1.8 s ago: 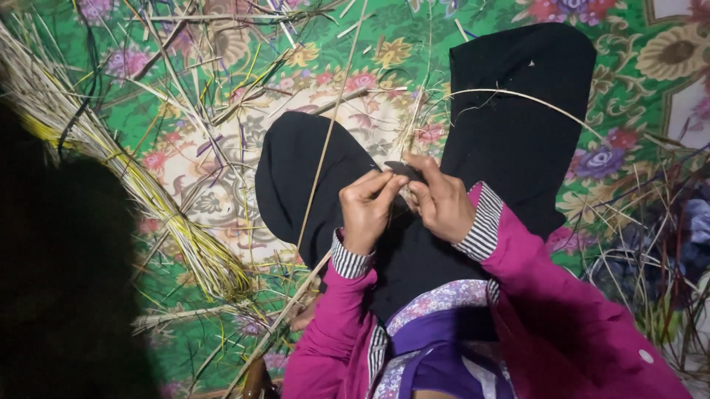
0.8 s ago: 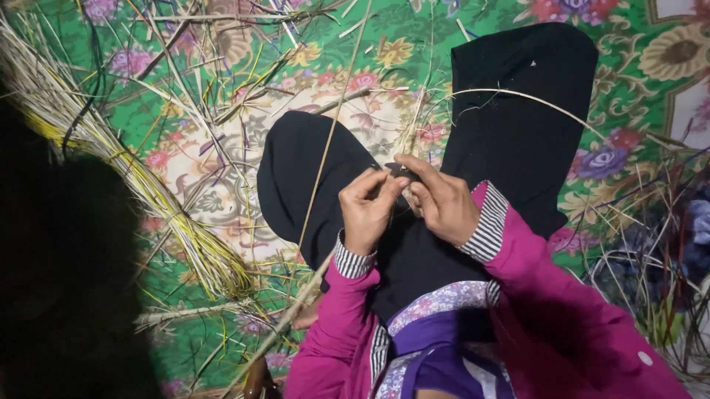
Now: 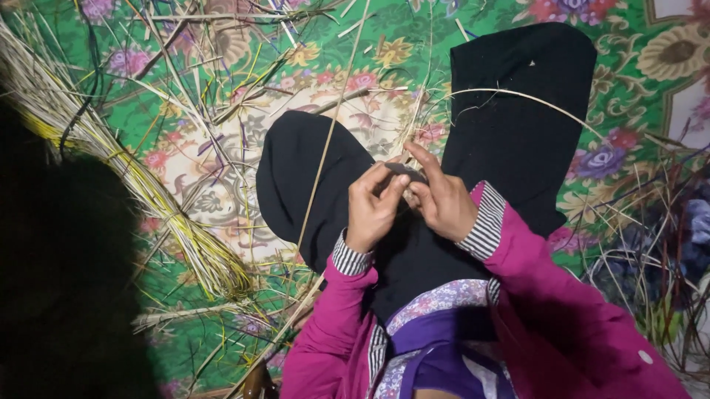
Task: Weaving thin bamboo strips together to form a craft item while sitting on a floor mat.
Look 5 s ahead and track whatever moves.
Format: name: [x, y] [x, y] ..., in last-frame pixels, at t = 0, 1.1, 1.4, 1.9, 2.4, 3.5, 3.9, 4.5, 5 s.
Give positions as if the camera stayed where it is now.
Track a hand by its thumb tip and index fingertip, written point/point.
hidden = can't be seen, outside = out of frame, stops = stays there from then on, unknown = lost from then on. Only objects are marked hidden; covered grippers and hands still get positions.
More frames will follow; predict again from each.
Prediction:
wide long bamboo strip: [283, 331] [282, 326] [282, 325] [282, 329] [282, 333] [290, 317] [291, 308] [342, 266] [357, 211]
left hand: [408, 177]/[409, 170] [412, 186]/[402, 159] [416, 185]/[411, 160] [416, 184]/[412, 160] [420, 182]/[415, 153] [418, 177]/[417, 162] [424, 174]/[412, 164] [380, 213]/[387, 209] [375, 192]/[379, 185]
right hand: [412, 187]/[408, 145] [419, 181]/[426, 137] [416, 186]/[411, 152] [414, 187]/[407, 156] [419, 186]/[415, 150] [418, 182]/[419, 145] [424, 178]/[419, 150] [484, 115]/[475, 111] [413, 159]/[421, 126]

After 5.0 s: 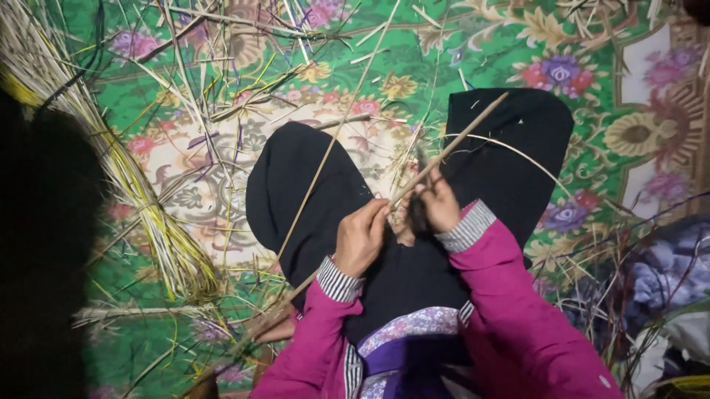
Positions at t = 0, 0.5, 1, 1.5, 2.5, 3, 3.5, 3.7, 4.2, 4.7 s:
small curved knife: hidden [396, 183] [396, 183] [396, 183] [396, 183] [396, 183] [395, 175] [419, 170] [406, 185] [383, 184]
wide long bamboo strip: [361, 227] [393, 217] [453, 183] [424, 183] [446, 166] [387, 231] [380, 230] stops
thin long bamboo strip: [338, 130] [338, 130] [338, 130] [338, 130] [338, 130] [338, 130] [307, 169] [345, 170] [362, 178] [374, 182]
left hand: [386, 211]/[390, 205] [418, 214]/[417, 202] [412, 216]/[408, 208] [410, 224]/[403, 219] [393, 240]/[382, 250] [351, 220]/[347, 205] [305, 183]/[304, 169] [339, 180]/[346, 166] [367, 178]/[369, 174] [373, 187]/[375, 186]
right hand: [415, 187]/[426, 159] [459, 173]/[460, 155] [480, 168]/[486, 141] [422, 178]/[415, 154] [425, 173]/[430, 164] [395, 229]/[391, 223] [401, 187]/[402, 160] [416, 173]/[412, 162] [412, 168]/[401, 159] [394, 177]/[390, 167]

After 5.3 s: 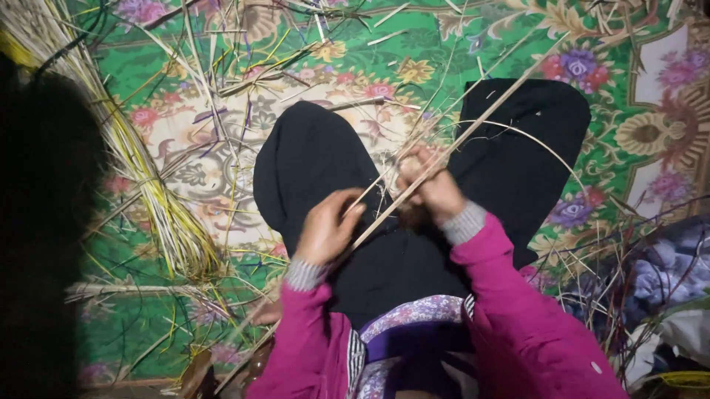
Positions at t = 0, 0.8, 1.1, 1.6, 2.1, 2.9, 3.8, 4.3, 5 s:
small curved knife: [408, 177] [442, 154] [438, 155] [431, 157] hidden hidden [386, 196] [407, 199] [393, 200]
thin long bamboo strip: [377, 183] [382, 204] [377, 190] [384, 206] [361, 195] [370, 197] [378, 195] [394, 204] [385, 198]
left hand: [360, 211]/[361, 198] [339, 253]/[343, 257] [357, 210]/[359, 203] [369, 225]/[370, 228] [327, 237]/[332, 238] [355, 209]/[357, 208] [381, 200]/[386, 198] [385, 214]/[388, 216] [389, 201]/[393, 201]
right hand: [403, 170]/[406, 155] [445, 147]/[447, 134] [424, 163]/[424, 153] [435, 154]/[436, 143] [463, 134]/[464, 118] [438, 156]/[435, 139] [392, 201]/[388, 184] [414, 193]/[409, 175] [406, 203]/[399, 187]

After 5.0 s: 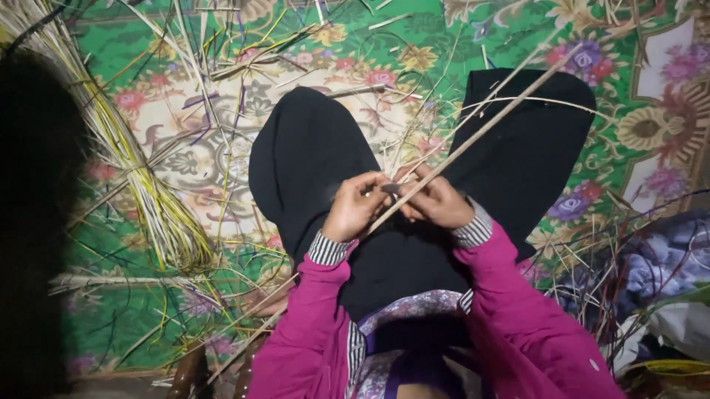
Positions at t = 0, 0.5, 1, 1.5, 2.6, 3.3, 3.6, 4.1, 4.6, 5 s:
small curved knife: [394, 190] [401, 185] [409, 181] hidden hidden [420, 169] [405, 191] [408, 188] [410, 184] [393, 189]
thin long bamboo strip: [383, 186] [377, 223] [392, 190] [371, 192] [393, 205] [368, 207] [376, 210] [346, 238] [380, 202] [374, 200]
left hand: [387, 189]/[391, 189] [363, 234]/[365, 236] [392, 197]/[394, 199] [368, 190]/[376, 194] [396, 213]/[395, 216] [367, 210]/[373, 202] [398, 196]/[399, 201] [372, 228]/[374, 234] [392, 204]/[396, 197] [390, 196]/[389, 195]
right hand: [405, 191]/[398, 174] [508, 139]/[511, 120] [422, 181]/[412, 171] [470, 152]/[468, 146] [473, 161]/[468, 147] [429, 168]/[424, 157] [417, 187]/[409, 177] [544, 147]/[555, 124] [419, 185]/[414, 163] [401, 192]/[398, 176]

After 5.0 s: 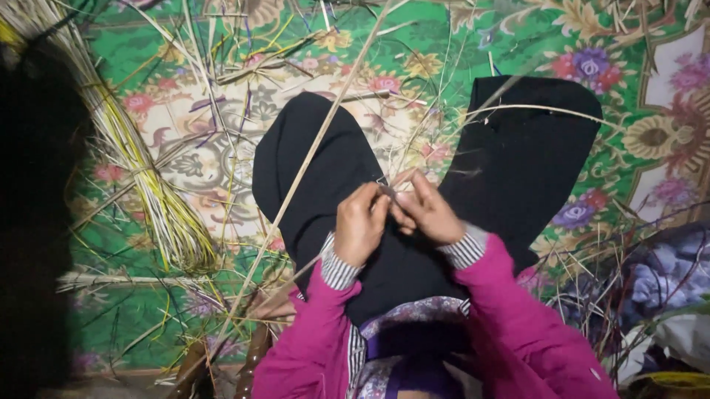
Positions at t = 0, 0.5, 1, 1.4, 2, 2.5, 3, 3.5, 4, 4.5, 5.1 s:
small curved knife: [390, 193] [391, 192] [459, 151] [407, 190] [498, 136] [425, 172] hidden hidden hidden [389, 182] [431, 159]
thin long bamboo strip: [372, 204] [377, 206] [378, 227] [383, 215] [370, 239] [363, 229] [359, 228] [379, 206] [367, 194] [379, 173] [400, 190]
left hand: [387, 200]/[386, 199] [384, 204]/[381, 205] [369, 242]/[367, 241] [391, 214]/[389, 213] [358, 254]/[358, 256] [393, 211]/[395, 209] [370, 214]/[374, 215] [349, 228]/[355, 227] [338, 217]/[345, 215] [360, 191]/[367, 191] [366, 224]/[371, 227]
right hand: [399, 196]/[395, 180] [401, 195]/[397, 177] [464, 150]/[463, 138] [417, 193]/[415, 179] [505, 141]/[506, 128] [431, 176]/[435, 167] [447, 164]/[447, 141] [485, 124]/[499, 109] [475, 121]/[471, 111] [391, 189]/[386, 170] [435, 163]/[434, 143]

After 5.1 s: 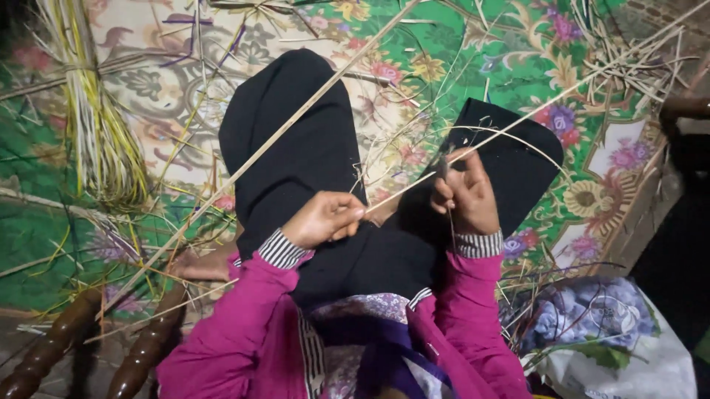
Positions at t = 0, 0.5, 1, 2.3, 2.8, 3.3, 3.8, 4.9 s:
small curved knife: [444, 168] [399, 195] [422, 188] [418, 200] [485, 194] [453, 183] [422, 195] [466, 192]
thin long bamboo strip: [405, 190] [409, 186] [395, 206] [429, 198] [418, 224] [405, 211] [401, 209] [416, 202]
left hand: [358, 213]/[363, 217] [371, 211]/[375, 214] [374, 219]/[376, 224] [405, 206]/[408, 203] [387, 237]/[384, 242] [370, 239]/[374, 225] [383, 218]/[381, 222] [445, 195]/[444, 198]
right hand: [447, 174]/[451, 155] [408, 195]/[407, 179] [437, 192]/[434, 178] [427, 205]/[427, 192] [491, 194]/[495, 182] [465, 193]/[465, 184] [434, 198]/[433, 188] [457, 202]/[459, 193]

